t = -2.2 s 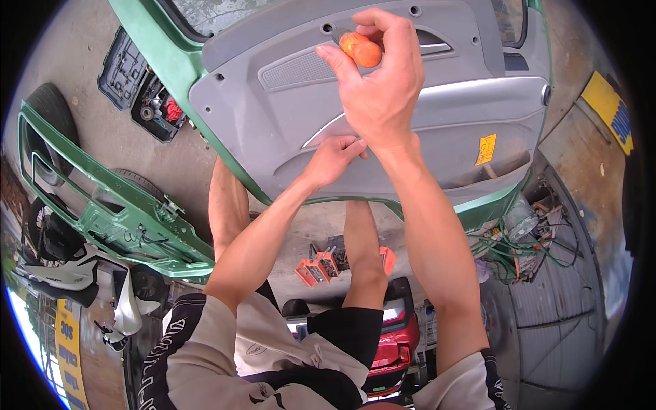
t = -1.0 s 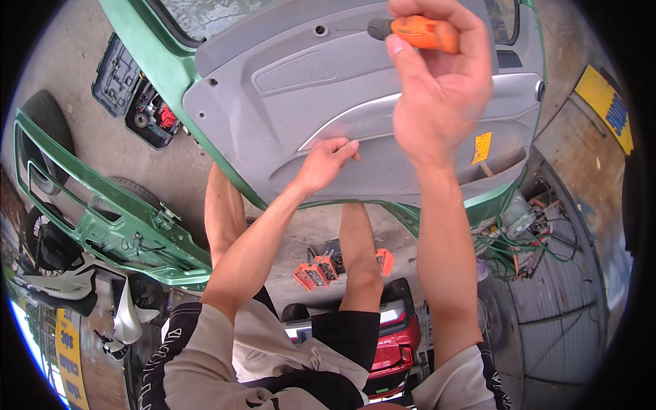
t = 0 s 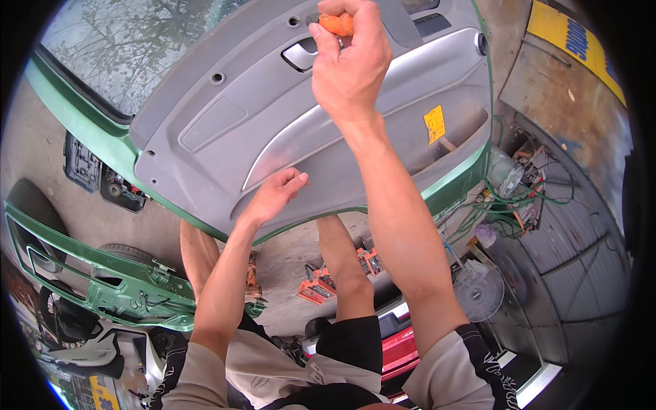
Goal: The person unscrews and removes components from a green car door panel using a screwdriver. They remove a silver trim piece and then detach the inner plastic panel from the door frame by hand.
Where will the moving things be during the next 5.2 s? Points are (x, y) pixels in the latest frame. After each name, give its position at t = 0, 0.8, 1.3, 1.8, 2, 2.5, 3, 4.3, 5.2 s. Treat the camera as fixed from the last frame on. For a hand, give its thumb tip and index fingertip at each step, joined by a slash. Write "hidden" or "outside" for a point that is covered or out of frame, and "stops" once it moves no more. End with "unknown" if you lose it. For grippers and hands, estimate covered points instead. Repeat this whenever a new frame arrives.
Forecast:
orange-handled screwdriver: (329, 24) (347, 25) (340, 23) (349, 21) (361, 34) (346, 18) (341, 21) (323, 17) (323, 12)
left hand: (306, 174)/(306, 188) (270, 156)/(278, 170) (217, 148)/(235, 165) (209, 134)/(227, 153) (209, 137)/(228, 154) (222, 147)/(238, 163) (238, 151)/(251, 168) (270, 157)/(274, 175) (311, 179)/(306, 191)
right hand: (326, 26)/(333, 11) (329, 17)/(339, 25) (330, 25)/(338, 34) (350, 13)/(354, 9) (341, 16)/(342, 38) (346, 19)/(360, 10) (346, 24)/(356, 20) (337, 20)/(346, 5) (315, 21)/(313, 2)

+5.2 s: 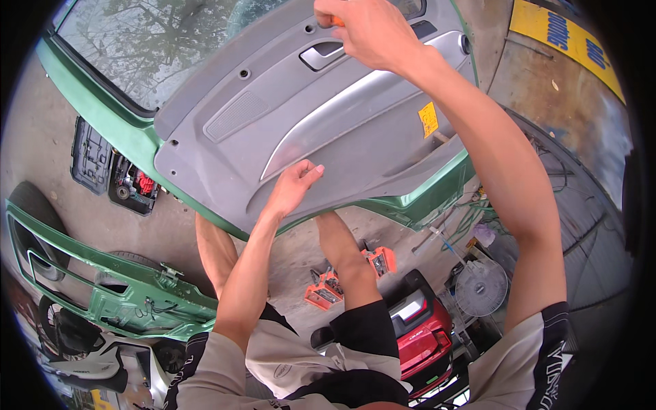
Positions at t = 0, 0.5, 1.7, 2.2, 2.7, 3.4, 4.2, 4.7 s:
orange-handled screwdriver: (335, 20) (316, 21) (330, 14) (335, 18) (334, 15) (446, 42) (403, 37) (400, 40)
right hand: (329, 28)/(328, 13) (330, 31)/(336, 16) (339, 23)/(340, 8) (335, 27)/(330, 7) (355, 45)/(352, 25) (437, 37)/(444, 41) (397, 41)/(411, 41) (390, 43)/(408, 45)

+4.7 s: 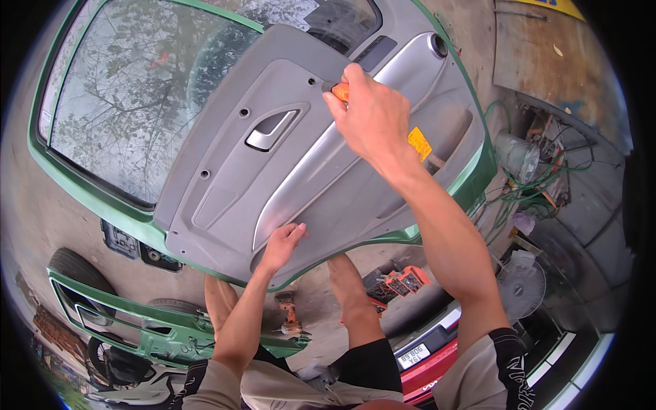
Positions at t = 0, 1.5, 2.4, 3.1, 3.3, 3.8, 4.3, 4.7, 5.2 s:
orange-handled screwdriver: (337, 90) (337, 86) (330, 79) (324, 96) stops
gray plastic door panel: (316, 164) (316, 164) (331, 167) (335, 142) stops
left hand: (304, 225)/(305, 238) (249, 212)/(252, 225) (268, 44)/(251, 40) (273, 49)/(248, 44) (272, 56)/(246, 48) (280, 62)/(261, 21) (291, 58)/(274, 15) (290, 58)/(273, 10) (287, 54)/(268, 31)
right hand: (329, 97)/(352, 89) (355, 94)/(347, 76) (321, 104)/(327, 97) (421, 58)/(440, 60) (421, 55)/(444, 70) (415, 54)/(444, 70) stops

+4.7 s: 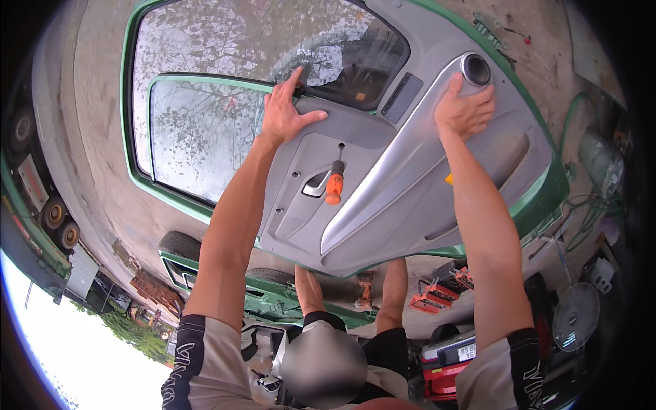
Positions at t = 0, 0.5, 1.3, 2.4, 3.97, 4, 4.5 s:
orange-handled screwdriver: (335, 182) (335, 182) hidden (329, 163) stops
left hand: (326, 117)/(299, 70) (325, 111)/(306, 83) (334, 182)/(344, 171) (334, 161)/(330, 154) (335, 166)/(319, 152) (337, 165)/(323, 153) (344, 180)/(308, 156)
right hand: (456, 75)/(494, 89) (457, 74)/(494, 89) (460, 71)/(496, 84) (461, 69)/(497, 83) (460, 68)/(496, 82) (461, 69)/(496, 83) (457, 61)/(493, 75)

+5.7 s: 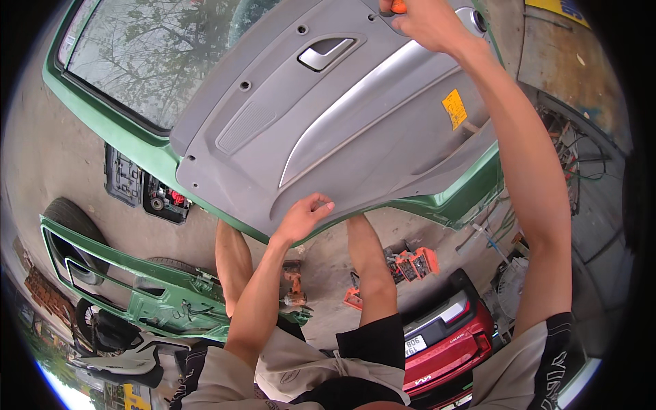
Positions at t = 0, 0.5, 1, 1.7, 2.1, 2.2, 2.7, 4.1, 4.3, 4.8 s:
right hand: (394, 11)/outside (394, 0)/outside (403, 13)/(414, 4) (403, 12)/(414, 4) (412, 10)/(421, 2) (409, 11)/(417, 1) (410, 15)/(414, 5) stops

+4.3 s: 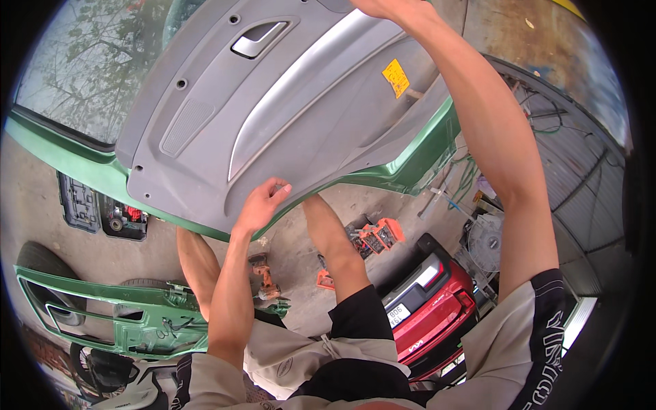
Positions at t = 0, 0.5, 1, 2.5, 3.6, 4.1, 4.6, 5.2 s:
gray plastic door panel: (287, 102) (287, 102) (287, 102) (287, 102) (287, 102) (314, 75) (337, 71) (324, 95)
left hand: (289, 188)/(285, 189) (296, 184)/(292, 185) (295, 184)/(291, 185) (259, 181)/(254, 182) (285, 182)/(283, 180) (383, 130)/(369, 143) (390, 133)/(377, 147) (326, 169)/(321, 175)
right hand: outside outside outside (154, 231)/(153, 224) (354, 163)/(351, 164) (386, 172)/(378, 171) (390, 171)/(372, 154) (299, 203)/(309, 212)

